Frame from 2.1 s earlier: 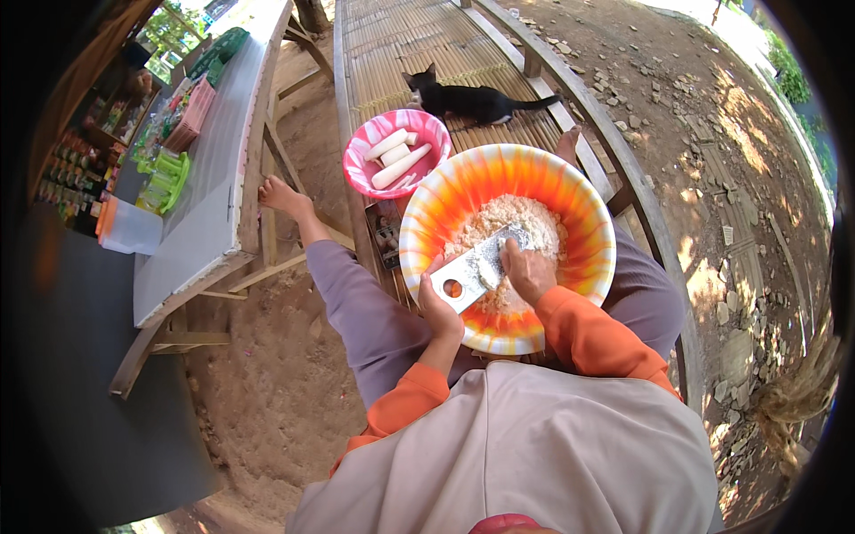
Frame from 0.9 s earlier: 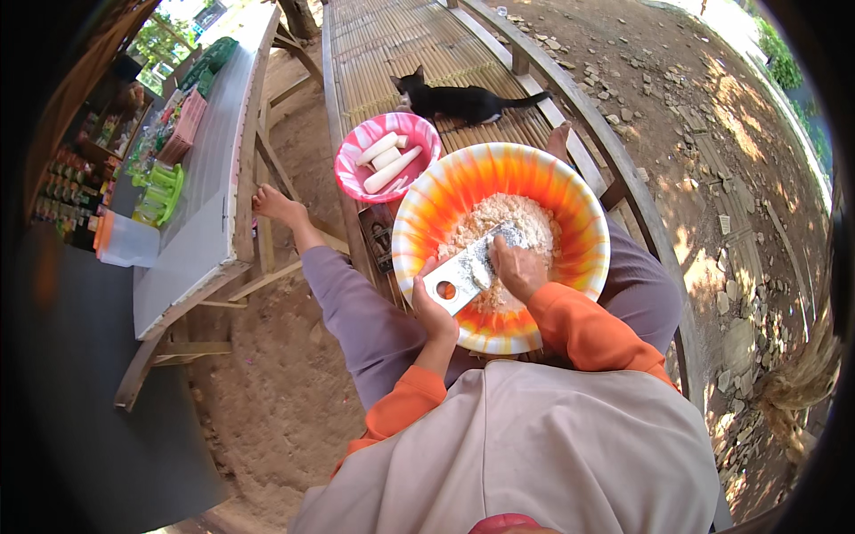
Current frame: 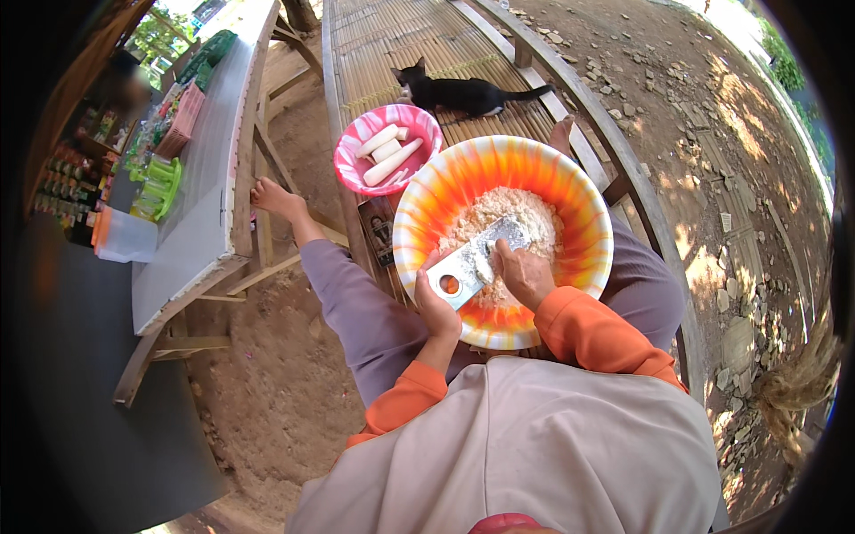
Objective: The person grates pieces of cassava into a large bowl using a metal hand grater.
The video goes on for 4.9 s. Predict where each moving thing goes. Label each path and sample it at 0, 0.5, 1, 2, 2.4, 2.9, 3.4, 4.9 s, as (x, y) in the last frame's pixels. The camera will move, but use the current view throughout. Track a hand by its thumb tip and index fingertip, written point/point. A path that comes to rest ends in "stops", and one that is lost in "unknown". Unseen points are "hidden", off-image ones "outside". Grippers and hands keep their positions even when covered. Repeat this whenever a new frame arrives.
small peeled cassava piece: (498, 251) (515, 229) (512, 227) (515, 241) (515, 243) (516, 241) (516, 241) (524, 235)
left hand: (418, 271)/(437, 251) (421, 271)/(439, 251) (421, 268)/(437, 248) (379, 252)/(373, 242) (379, 250)/(367, 232) (379, 251)/(368, 234) (379, 254)/(375, 238) (449, 281)/(431, 274)
right hand: (499, 253)/(507, 246) (508, 241)/(514, 232) (508, 235)/(517, 234) (516, 251)/(525, 247) (515, 254)/(525, 252) (514, 253)/(526, 248) (514, 253)/(526, 249) (525, 244)/(533, 242)

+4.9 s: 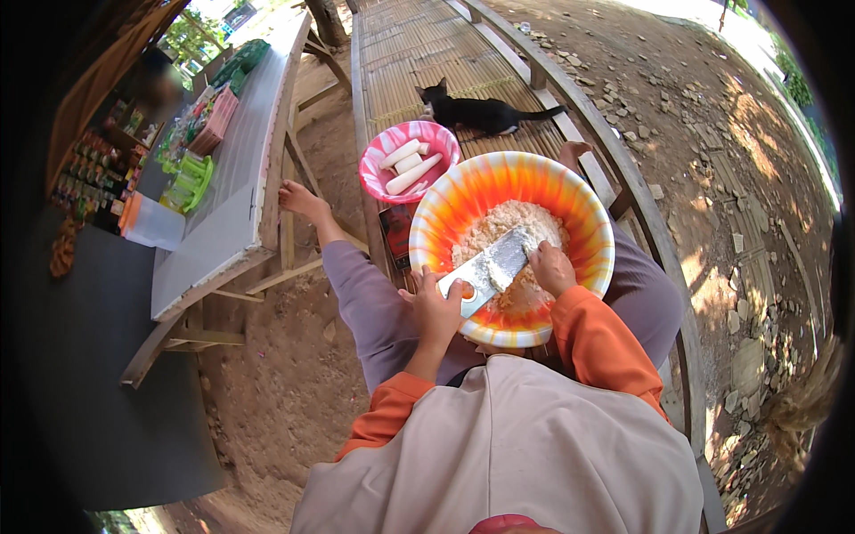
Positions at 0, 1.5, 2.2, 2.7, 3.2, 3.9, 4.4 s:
small peeled cassava piece: (532, 246) (523, 247) (481, 269) (508, 236) (495, 254) (524, 258) (506, 271)
left hand: (458, 283)/(442, 277) (424, 268)/(457, 255) (434, 269)/(457, 254) stops
right hand: (532, 254)/(540, 253) (515, 250)/(523, 248) (485, 276)/(499, 274) (504, 241)/(516, 242) (490, 256)/(506, 257) (520, 262)/(533, 263) (505, 274)/(519, 275)

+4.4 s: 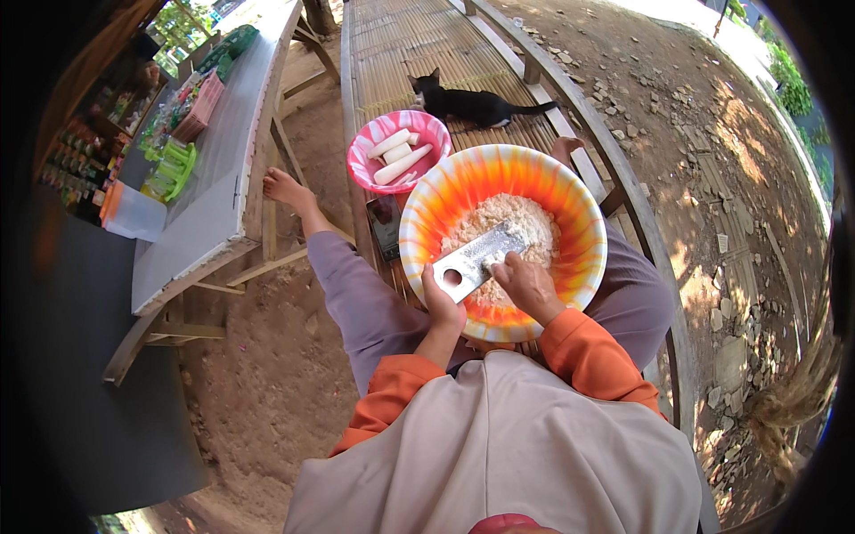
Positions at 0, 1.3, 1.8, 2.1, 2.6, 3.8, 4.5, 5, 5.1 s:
small peeled cassava piece: (497, 266) (524, 232) (523, 231) (503, 239) (515, 236) (520, 227) (521, 229) (494, 259) (509, 237)
left hand: (425, 265)/(449, 249) (423, 260)/(445, 246) (413, 260)/(444, 246) (414, 266)/(428, 248) stops
right hand: (497, 268)/(510, 270) (521, 236)/(528, 230) (521, 236)/(531, 231) (504, 250)/(510, 245) (511, 246)/(514, 243) (515, 234)/(517, 233) (518, 234)/(520, 232) (495, 261)/(496, 260) (506, 249)/(507, 248)

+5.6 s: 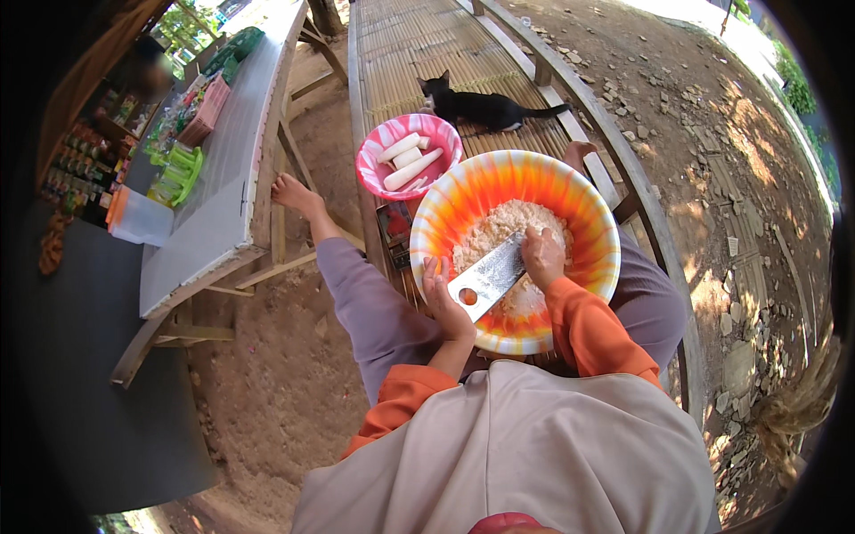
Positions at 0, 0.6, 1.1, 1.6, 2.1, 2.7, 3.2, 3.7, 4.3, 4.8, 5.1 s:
small peeled cassava piece: (532, 235) (516, 255) (533, 234) (499, 269) (524, 245) (508, 260) (515, 257) (541, 231) (499, 273) (531, 236) (510, 250)
right hand: (526, 242)/(528, 240) (511, 260)/(515, 259) (527, 241)/(528, 239) (496, 270)/(500, 268) (517, 253)/(521, 250) (500, 266)/(505, 263) (510, 265)/(514, 263) (531, 237)/(534, 237) (499, 274)/(503, 274) (519, 244)/(524, 245) (503, 258)/(507, 257)

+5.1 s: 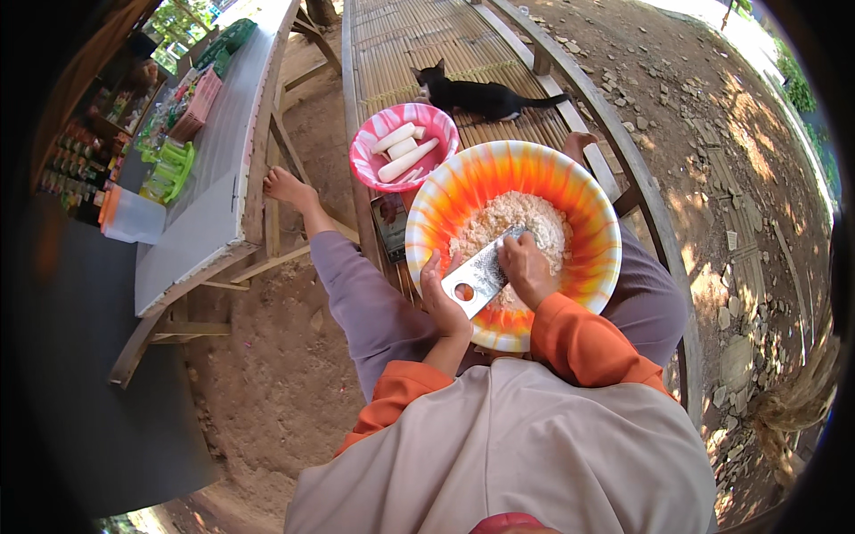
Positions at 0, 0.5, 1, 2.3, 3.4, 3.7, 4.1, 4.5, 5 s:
small peeled cassava piece: (510, 243) (534, 228) (508, 234) (496, 260) (529, 226) (531, 229) (534, 227) (535, 228) (528, 232)
right hand: (503, 251)/(507, 250) (522, 235)/(528, 234) (504, 238)/(509, 239) (494, 260)/(498, 260) (508, 240)/(512, 240) (521, 233)/(526, 234) stops

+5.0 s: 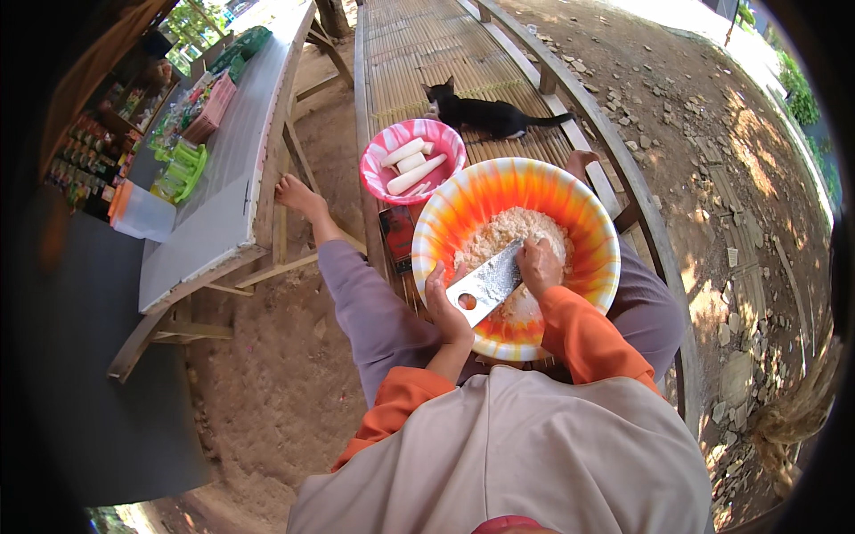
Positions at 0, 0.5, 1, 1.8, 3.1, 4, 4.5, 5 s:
small peeled cassava piece: (529, 247) (499, 269) (504, 267) (504, 267) (515, 251) (533, 240) (518, 244) (495, 268)
right hand: (521, 250)/(524, 251) (495, 269)/(499, 269) (502, 269)/(505, 268) (501, 266)/(507, 267) (511, 256)/(515, 255) (524, 243)/(529, 243) (513, 247)/(518, 246) (490, 271)/(496, 267)

